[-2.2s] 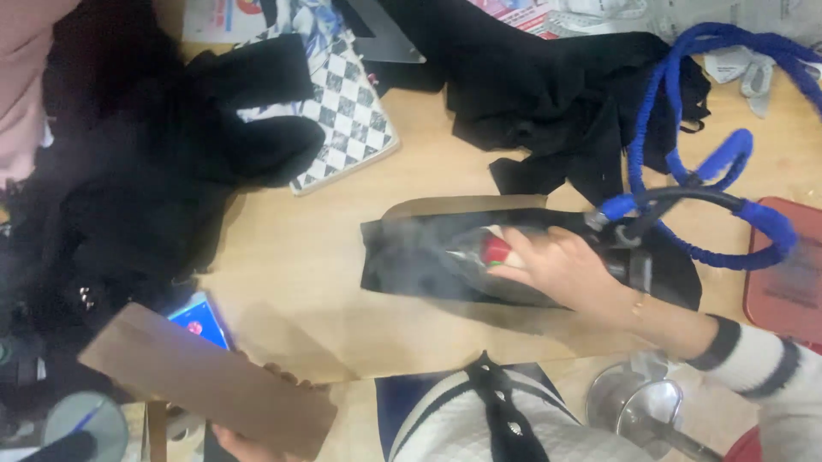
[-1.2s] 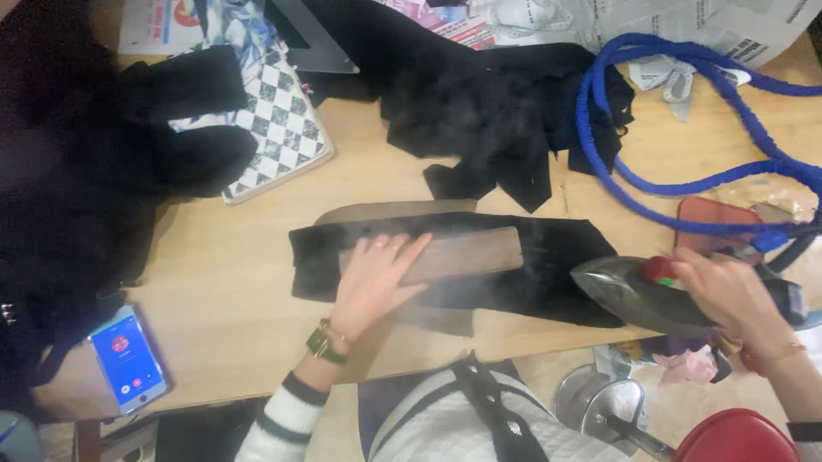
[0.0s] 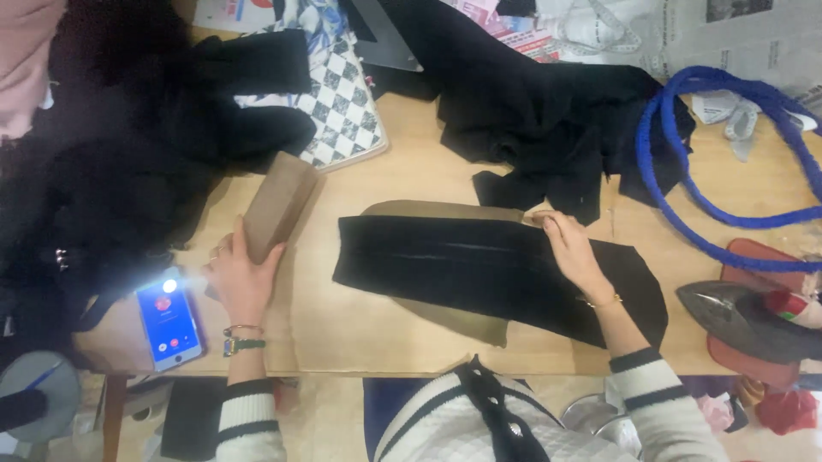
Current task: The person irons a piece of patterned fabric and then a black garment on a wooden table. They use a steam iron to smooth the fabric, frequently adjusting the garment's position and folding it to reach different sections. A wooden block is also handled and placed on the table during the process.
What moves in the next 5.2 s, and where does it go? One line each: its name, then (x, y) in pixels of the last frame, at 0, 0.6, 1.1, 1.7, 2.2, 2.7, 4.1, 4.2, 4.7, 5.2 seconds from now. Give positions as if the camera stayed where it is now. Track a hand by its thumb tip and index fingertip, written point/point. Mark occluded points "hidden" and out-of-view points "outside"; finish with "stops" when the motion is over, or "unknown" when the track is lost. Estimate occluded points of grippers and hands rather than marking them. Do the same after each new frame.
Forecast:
steam iron with blue hose: (760, 321) (760, 321) (760, 321) (760, 321) (764, 323) (677, 311) (420, 270) (413, 267) (455, 277) (450, 273)
wooden block: (267, 221) (309, 186) (320, 138) stops
black fabric sleeve: (501, 272) (528, 273) (528, 272) (526, 278) stops
left hand: (284, 244)/(240, 220) (319, 210)/(282, 178) (337, 165)/(305, 129) (453, 318)/(437, 278) (433, 287)/(407, 258) (421, 290)/(397, 257) (347, 255)/(344, 225) (317, 238)/(319, 221) (299, 209)/(276, 190) (337, 164)/(307, 124)
right hand: (544, 218)/(531, 218) (571, 225)/(569, 238) (555, 242)/(555, 225) (571, 272)/(575, 250) (762, 317)/(794, 271) (671, 307)/(706, 266) (395, 273)/(402, 245) (389, 271)/(399, 244) (432, 284)/(443, 258) (420, 274)/(434, 249)

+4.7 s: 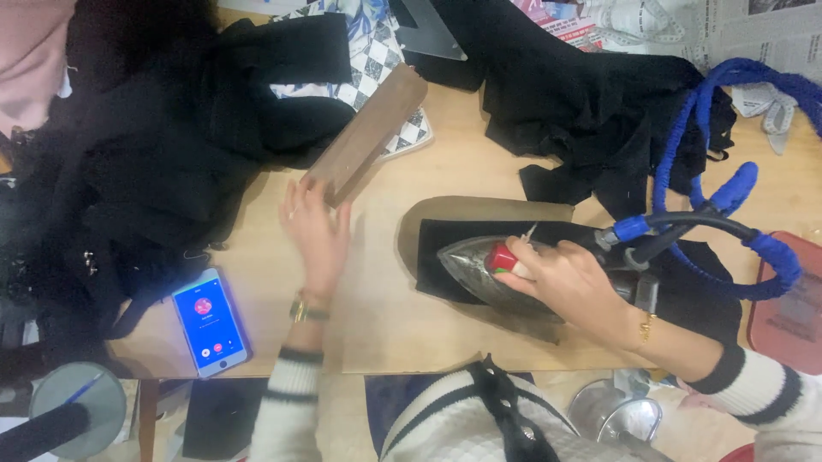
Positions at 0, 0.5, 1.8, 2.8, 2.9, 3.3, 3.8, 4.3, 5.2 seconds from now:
steam iron with blue hose: (529, 273) (524, 269) (813, 312) (805, 294) stops
wooden block: (363, 136) (368, 132) (492, 234) (360, 149) (337, 145) stops
black fabric sleeve: (581, 276) (581, 276) (581, 276) (575, 272) (570, 273) (570, 271) (580, 271) (605, 297) (565, 252)
left hand: (348, 202)/(326, 183) (382, 154)/(354, 112) (493, 268)/(487, 207) (378, 176)/(349, 129) (353, 169)/(325, 127) (362, 172)/(340, 141) (430, 273)/(421, 275) (404, 227)/(407, 234) (409, 238)/(400, 212)
right hand: (502, 280)/(513, 253) (490, 270)/(503, 244) outside (666, 284)/(684, 266) (661, 288)/(684, 274) (667, 293)/(683, 288) (711, 305)/(713, 303) (787, 257)/(787, 253) (605, 262)/(605, 246)

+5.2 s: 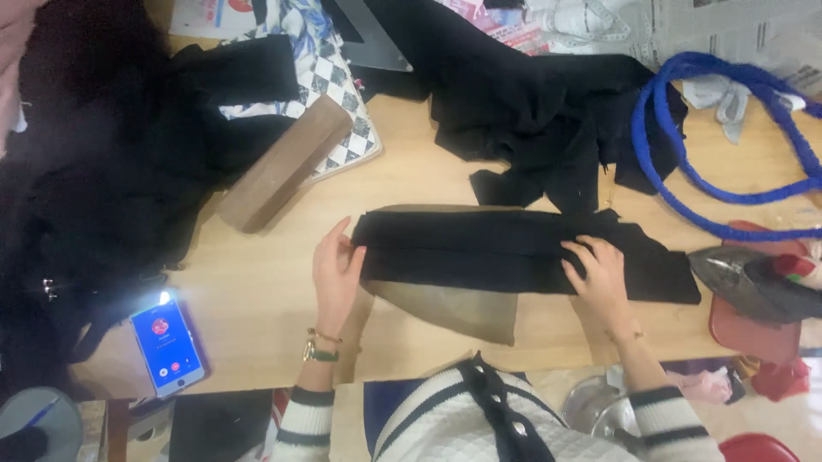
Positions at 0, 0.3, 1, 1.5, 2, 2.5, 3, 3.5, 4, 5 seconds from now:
steam iron with blue hose: (768, 285) (768, 285) (768, 285) (768, 285) (762, 280) (722, 283) (489, 261) (438, 241) (523, 265) (556, 272)
black fabric sleeve: (520, 253) (521, 250) (528, 302) (536, 295) (525, 296) stops
left hand: (360, 247)/(349, 222) (360, 242)/(361, 235) (369, 240)/(364, 239) (378, 244)/(365, 236) (467, 304)/(452, 273) (405, 309)/(395, 287) (299, 291)/(282, 279) (291, 254)/(270, 242) (306, 174)/(266, 144) (308, 176)/(270, 138)
right hand: (565, 261)/(564, 245) (578, 251)/(573, 245) (590, 266)/(584, 266) (612, 261)/(613, 254) (765, 266)/(793, 234) (724, 286)/(732, 253) (479, 262)/(502, 233) (414, 247)/(435, 220) (515, 271)/(538, 245) (550, 279)/(569, 246)

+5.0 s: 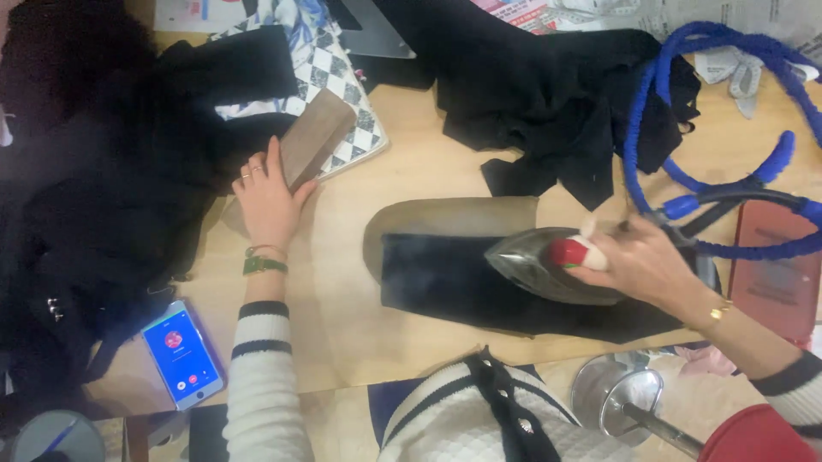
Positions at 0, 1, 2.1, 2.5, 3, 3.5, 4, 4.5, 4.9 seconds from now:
steam iron with blue hose: (578, 266) (798, 255) (784, 257) (784, 257) (784, 257) (784, 257) (784, 257) (794, 256) (788, 259)
wooden block: (292, 162) (287, 166) (366, 149) (347, 147) stops
black fabric sleeve: (546, 293) (546, 293) (546, 293) (549, 288) (516, 290) (461, 288) (482, 286) (468, 290) (468, 290)
left hand: (315, 179)/(275, 141) (311, 190)/(267, 145) (383, 178)/(372, 127) (386, 186)/(372, 140) (367, 247)/(366, 246) (301, 234)/(302, 232) (420, 251)/(406, 229) (453, 285)/(442, 245) (458, 289)/(440, 252)
right hand: (572, 273)/(591, 238) outside (596, 268)/(617, 239) (542, 239)/(538, 225) (533, 259)/(536, 256) (558, 258)/(556, 255) (511, 325)/(500, 283) (800, 262)/outside (782, 250)/(809, 229)

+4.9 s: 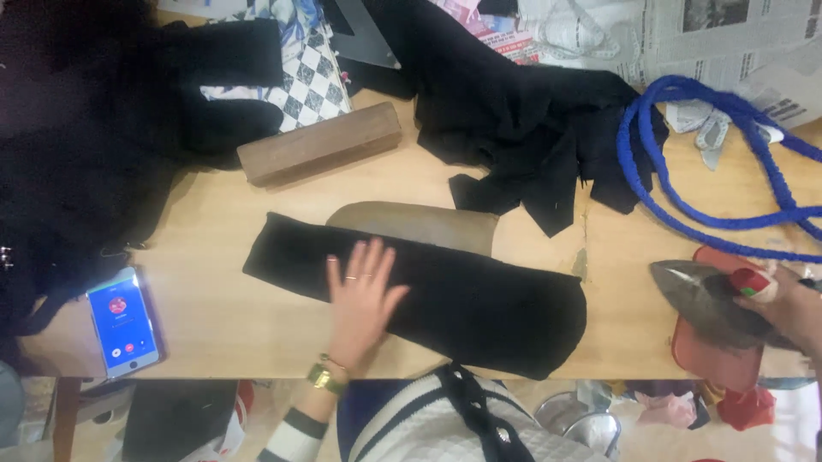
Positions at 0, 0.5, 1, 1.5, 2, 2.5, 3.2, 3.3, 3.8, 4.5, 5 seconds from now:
steam iron with blue hose: (732, 303) (497, 276) (384, 235) (498, 271) (432, 250) (684, 324) (728, 322) (731, 323) (715, 314) stops
wooden block: (320, 144) (320, 144) (320, 144) (318, 136) (320, 140) (405, 224) (362, 170) (332, 139) (312, 121) stops
black fabric sleeve: (421, 298) (421, 298) (421, 298) (421, 298) (421, 298) (421, 298) (421, 298) (421, 298) (421, 298) (372, 278) (343, 268)
left hand: (407, 287)/(394, 249) (301, 227)/(290, 209) (304, 168)/(287, 138) (347, 162)/(313, 117) (346, 157)/(327, 108) (407, 248)/(416, 197) (377, 192)/(375, 145) (356, 161)/(345, 117) (367, 173)/(362, 150) (281, 228)/(271, 227) (249, 209)/(239, 210)
right hand: (729, 295)/(756, 278) (487, 274)/(506, 242) (360, 238)/(374, 209) (481, 274)/(505, 257) (406, 251)/(425, 225) (711, 293)/(698, 269) (773, 288)/(759, 281) (771, 292)/(755, 290) (641, 283)/(642, 255) (476, 273)/(481, 262) (468, 264)/(471, 261)

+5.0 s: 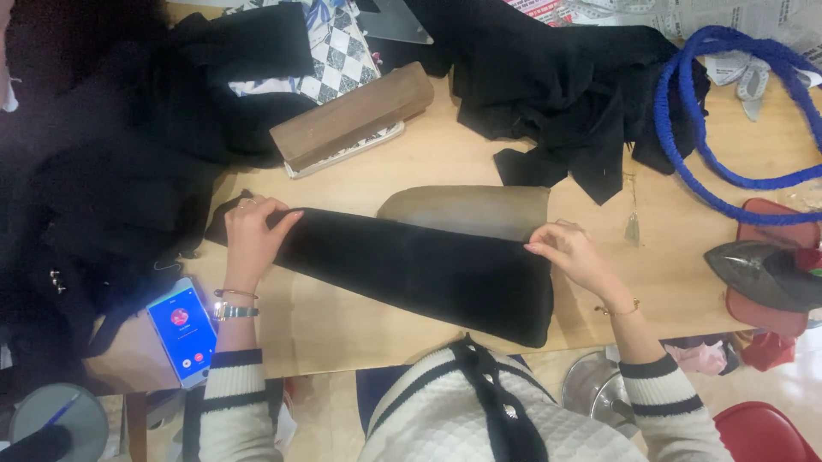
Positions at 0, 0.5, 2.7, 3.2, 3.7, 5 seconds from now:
steam iron with blue hose: (777, 275) (777, 275) (774, 280) (527, 243) (455, 217) (603, 252)
left hand: (301, 213)/(290, 216) (303, 216)/(294, 219) (497, 336)/(505, 328) (327, 215)/(324, 201) (384, 131)/(360, 87) (385, 132)/(369, 81)
right hand: (525, 248)/(527, 244) (533, 234)/(538, 225) (755, 263)/(768, 245) (551, 228)/(525, 216) (451, 223)/(466, 198) (598, 249)/(594, 239)

